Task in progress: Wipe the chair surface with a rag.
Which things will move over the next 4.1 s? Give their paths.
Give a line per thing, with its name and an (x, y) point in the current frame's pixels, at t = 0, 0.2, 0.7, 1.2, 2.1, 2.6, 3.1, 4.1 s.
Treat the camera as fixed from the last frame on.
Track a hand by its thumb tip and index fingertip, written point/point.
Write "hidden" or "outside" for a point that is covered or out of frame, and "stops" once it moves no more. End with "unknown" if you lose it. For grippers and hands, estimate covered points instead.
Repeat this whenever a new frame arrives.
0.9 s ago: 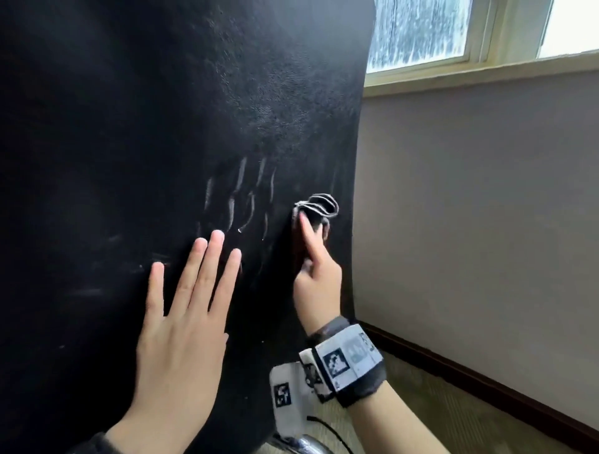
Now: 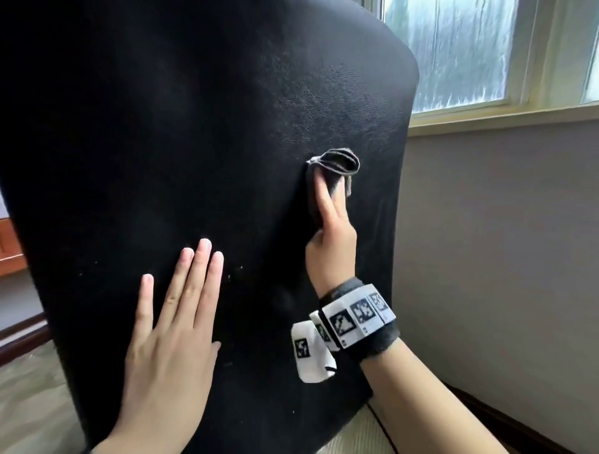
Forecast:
gray and pink rag: (332, 172) (220, 315) (160, 229) (275, 191) (357, 223) (178, 405) (90, 87) (223, 385)
left hand: (214, 359)/(214, 257) (180, 337)/(199, 250) (198, 377)/(174, 263) (194, 385)/(168, 267) (135, 394)/(141, 289) (114, 387)/(146, 295) (64, 356)/outside (186, 407)/(211, 330)
right hand: (329, 243)/(311, 179) (217, 340)/(192, 328) (196, 263)/(168, 245) (309, 223)/(268, 209) (345, 274)/(340, 225) (208, 388)/(184, 379) (187, 153)/(109, 124) (263, 392)/(227, 407)

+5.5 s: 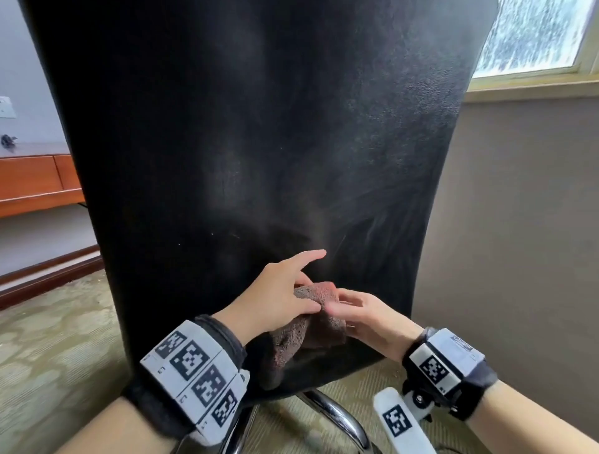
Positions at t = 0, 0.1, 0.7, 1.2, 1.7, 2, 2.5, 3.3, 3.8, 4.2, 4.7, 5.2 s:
gray and pink rag: (305, 323) (306, 320) (327, 293) (322, 297) (330, 256) (356, 195) (261, 1) outside outside outside outside outside
left hand: (321, 301)/(329, 245) (323, 298)/(332, 248) (294, 290)/(303, 278) (280, 274)/(291, 283) (325, 276)/(319, 237) (350, 215)/(338, 170) (261, 11)/outside outside outside outside outside outside
right hand: (320, 306)/(311, 299) (317, 328)/(307, 316) (339, 293)/(329, 278) (343, 290)/(332, 286) (342, 274)/(329, 238) (379, 215)/(349, 178) outside/(262, 12) outside outside outside outside outside

